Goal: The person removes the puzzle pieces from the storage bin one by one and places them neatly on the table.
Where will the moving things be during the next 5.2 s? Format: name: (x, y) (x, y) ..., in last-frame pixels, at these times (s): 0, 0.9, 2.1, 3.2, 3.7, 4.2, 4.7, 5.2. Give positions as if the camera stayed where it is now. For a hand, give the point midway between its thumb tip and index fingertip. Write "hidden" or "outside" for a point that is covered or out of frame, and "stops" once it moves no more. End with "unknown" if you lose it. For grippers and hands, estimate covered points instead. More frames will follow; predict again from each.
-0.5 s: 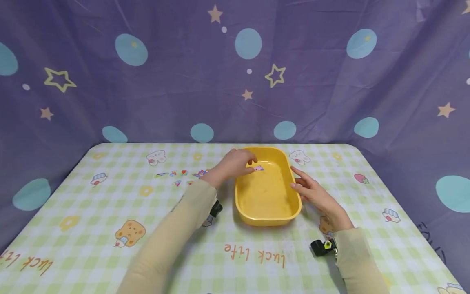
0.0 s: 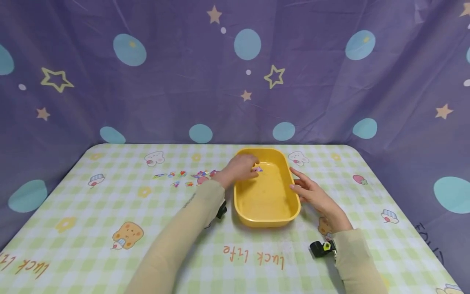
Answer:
small purple puzzle piece: (258, 169) (259, 173) (261, 179) (257, 167) (237, 165) (210, 164) (188, 170) (170, 180)
left hand: (253, 168) (249, 174) (252, 177) (247, 167) (229, 165) (202, 166) (180, 171) (161, 181)

